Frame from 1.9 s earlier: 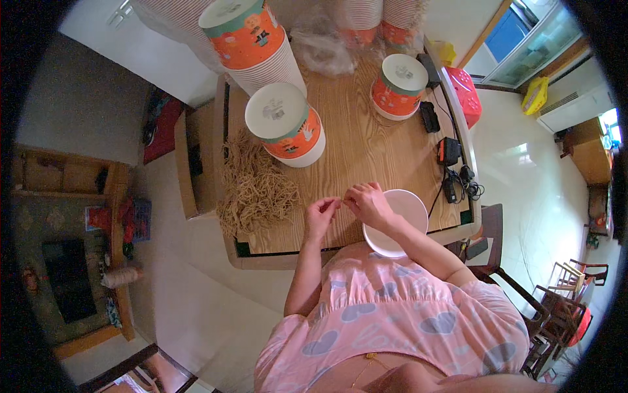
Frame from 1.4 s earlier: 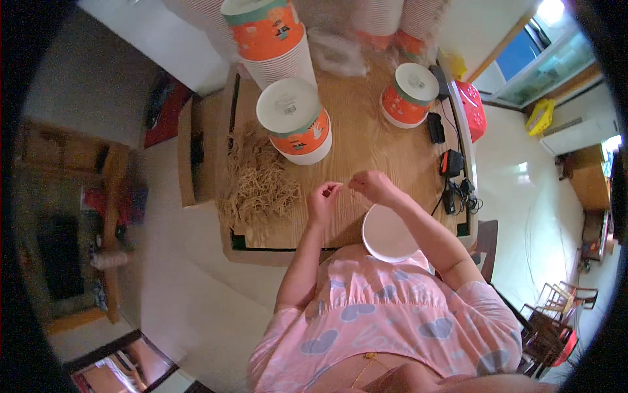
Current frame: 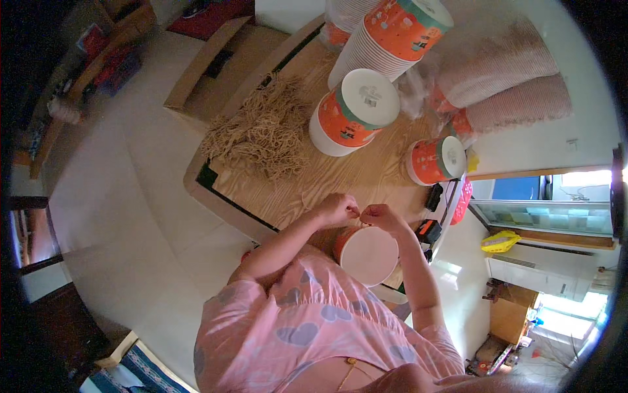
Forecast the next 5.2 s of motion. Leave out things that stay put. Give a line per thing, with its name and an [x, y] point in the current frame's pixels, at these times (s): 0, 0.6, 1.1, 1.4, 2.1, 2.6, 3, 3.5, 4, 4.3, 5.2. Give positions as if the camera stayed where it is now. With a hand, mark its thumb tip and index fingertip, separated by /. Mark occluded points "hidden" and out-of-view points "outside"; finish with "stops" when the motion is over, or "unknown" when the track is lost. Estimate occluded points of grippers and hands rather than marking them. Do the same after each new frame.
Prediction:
orange printed paper bucket: [367, 254] [362, 253] [362, 245] [359, 254] [359, 255] [359, 255] [373, 212] [371, 231] [387, 245] [385, 239] [349, 243]
piece of brown twine: [359, 216] [362, 212] [364, 211] [366, 217] [367, 219] [366, 220] [351, 199] [356, 206] [350, 221] [354, 211] [372, 232]
left hand: [353, 214]/[357, 210] [360, 207]/[359, 203] [360, 194]/[358, 192] [362, 212]/[365, 206] [364, 217]/[361, 215] [364, 215]/[360, 214] [350, 204]/[347, 201] [353, 198]/[353, 195] [345, 198]/[351, 196] [340, 185]/[353, 178] [369, 232]/[363, 237]
right hand: [362, 220]/[362, 223] [364, 210]/[362, 215] [374, 214]/[374, 217] [369, 225]/[369, 228] [372, 219]/[369, 224] [370, 225]/[370, 229] [394, 222]/[397, 215] [351, 264]/[347, 249] [406, 242]/[413, 235] [409, 235]/[412, 230] [375, 244]/[380, 241]

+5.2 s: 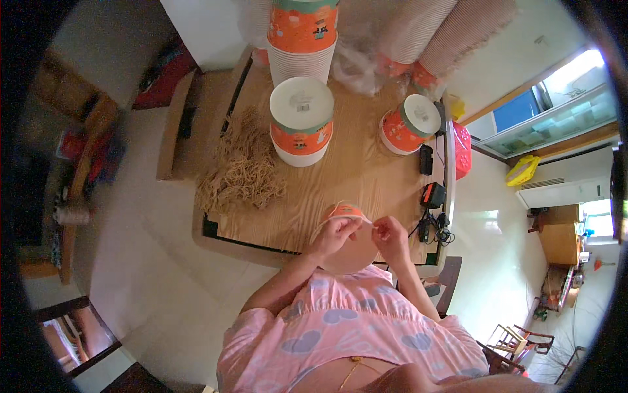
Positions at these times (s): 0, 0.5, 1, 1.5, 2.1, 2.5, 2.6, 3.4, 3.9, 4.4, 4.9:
orange printed paper bucket: [347, 241] [350, 203] [344, 197] [354, 195] [355, 199] [354, 200] [350, 200] [341, 206] [357, 230] [353, 223] [355, 228]
piece of brown twine: [365, 222] [356, 242] [357, 237] [351, 232] [352, 230] [353, 227] [352, 225] [356, 224] [361, 218] [362, 245] [381, 213]
left hand: [359, 224]/[358, 231] [332, 210]/[337, 226] [346, 228]/[344, 223] [348, 234]/[347, 230] [347, 231]/[346, 228] [348, 228]/[348, 226] [349, 226]/[348, 226] [345, 226]/[347, 225] [355, 231]/[361, 229] [370, 260]/[362, 258] [369, 245]/[363, 240]
right hand: [374, 232]/[377, 227] [359, 246]/[365, 240] [361, 241]/[366, 239] [355, 241]/[360, 234] [358, 240]/[362, 233] [357, 239]/[361, 230] [356, 240]/[360, 227] [362, 230]/[364, 222] [363, 205]/[362, 199] [355, 234]/[349, 238] [389, 205]/[380, 203]

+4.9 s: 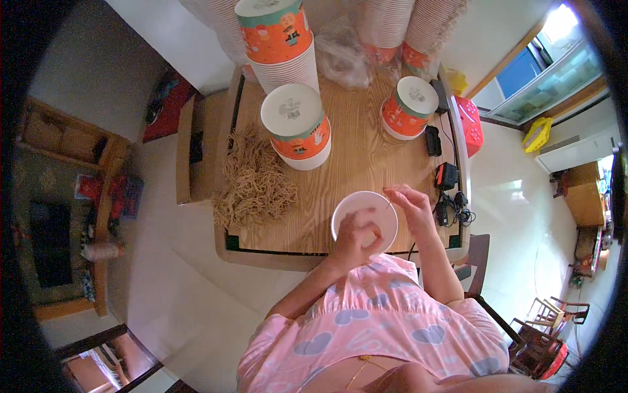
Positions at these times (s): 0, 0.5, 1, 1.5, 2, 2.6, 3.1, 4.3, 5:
orange printed paper bucket: [364, 223] [363, 225] [364, 225] [363, 225] [365, 225] [346, 223] [346, 223] [347, 222] [382, 236]
piece of brown twine: [388, 204] [379, 203] [375, 206] [373, 209] [371, 200] [366, 204] [368, 205] [367, 196] [366, 199]
left hand: [381, 238]/[374, 233] [377, 210]/[377, 210] [372, 210]/[372, 211] [372, 211]/[371, 213] [366, 206]/[365, 205] [358, 204]/[359, 206] [360, 205]/[360, 206] [361, 201]/[362, 201] [373, 206]/[366, 203]
right hand: [394, 195]/[385, 195] [385, 207]/[378, 201] [381, 210]/[380, 204] [380, 211]/[378, 207] [378, 199]/[373, 187] [375, 212]/[371, 201] [374, 213]/[371, 202] [371, 195]/[368, 197] [369, 191]/[370, 191]

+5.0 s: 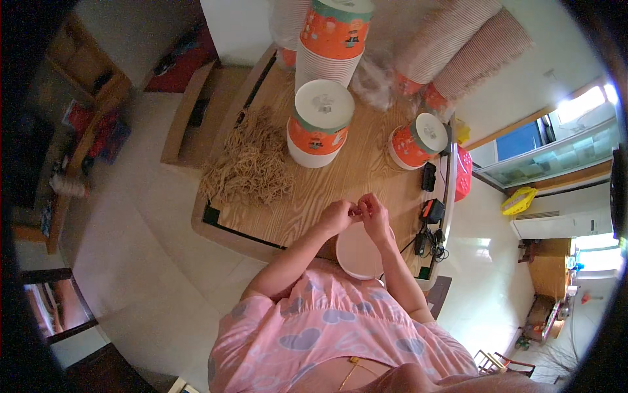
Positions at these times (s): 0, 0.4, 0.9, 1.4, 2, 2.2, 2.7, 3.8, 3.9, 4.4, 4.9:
left hand: [362, 218]/[355, 214] [359, 211]/[356, 210] [357, 211]/[355, 210] [350, 217]/[347, 213] [348, 216]/[354, 213] [353, 214]/[352, 212] [353, 208]/[354, 209] [351, 213]/[354, 212] [352, 213]/[355, 213] [352, 212]/[354, 213] [348, 208]/[349, 209]
right hand: [363, 203]/[363, 203] [363, 200]/[360, 198] [362, 202]/[361, 203] [360, 207]/[358, 205] [362, 206]/[360, 206] [361, 205]/[360, 205] [362, 210]/[362, 209] [362, 215]/[361, 210] [361, 215]/[360, 212] stops

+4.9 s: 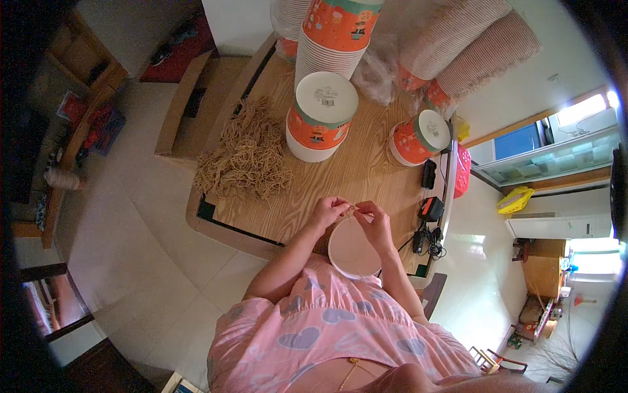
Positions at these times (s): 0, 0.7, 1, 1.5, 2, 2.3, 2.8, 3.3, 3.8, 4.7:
right hand: [358, 213]/[359, 206] [356, 209]/[358, 208] [356, 209]/[357, 206] [357, 208]/[358, 206] [357, 208]/[357, 206] [357, 209]/[358, 206] [356, 207]/[356, 205] [358, 203]/[358, 201] [358, 200]/[358, 200] [360, 209]/[360, 212]

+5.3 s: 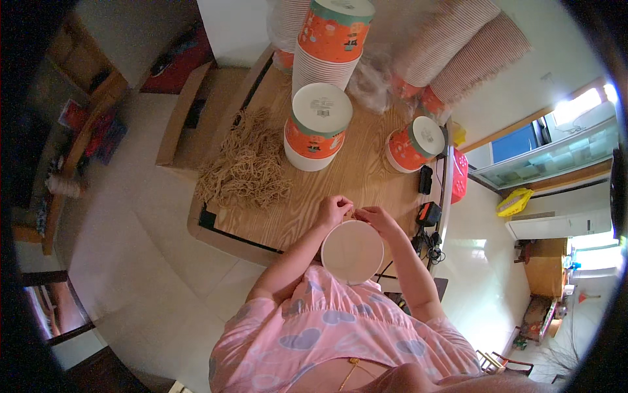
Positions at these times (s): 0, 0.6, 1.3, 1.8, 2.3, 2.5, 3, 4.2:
orange printed paper bucket: [352, 252] [353, 254] [353, 254] [352, 253] [350, 252] [350, 252] [351, 239] [368, 237]
left hand: [351, 206]/[350, 206] [348, 206]/[348, 200] [352, 212]/[351, 211] [348, 213]/[350, 216] [351, 213]/[350, 214] [350, 212]/[349, 213] [331, 203]/[330, 200] [368, 252]/[378, 247]
right hand: [357, 212]/[355, 219] [358, 220]/[357, 225] [359, 219]/[358, 223] [362, 228]/[365, 225] [360, 226]/[361, 222] [360, 226]/[360, 221] [376, 228]/[379, 222] [391, 216]/[390, 199]

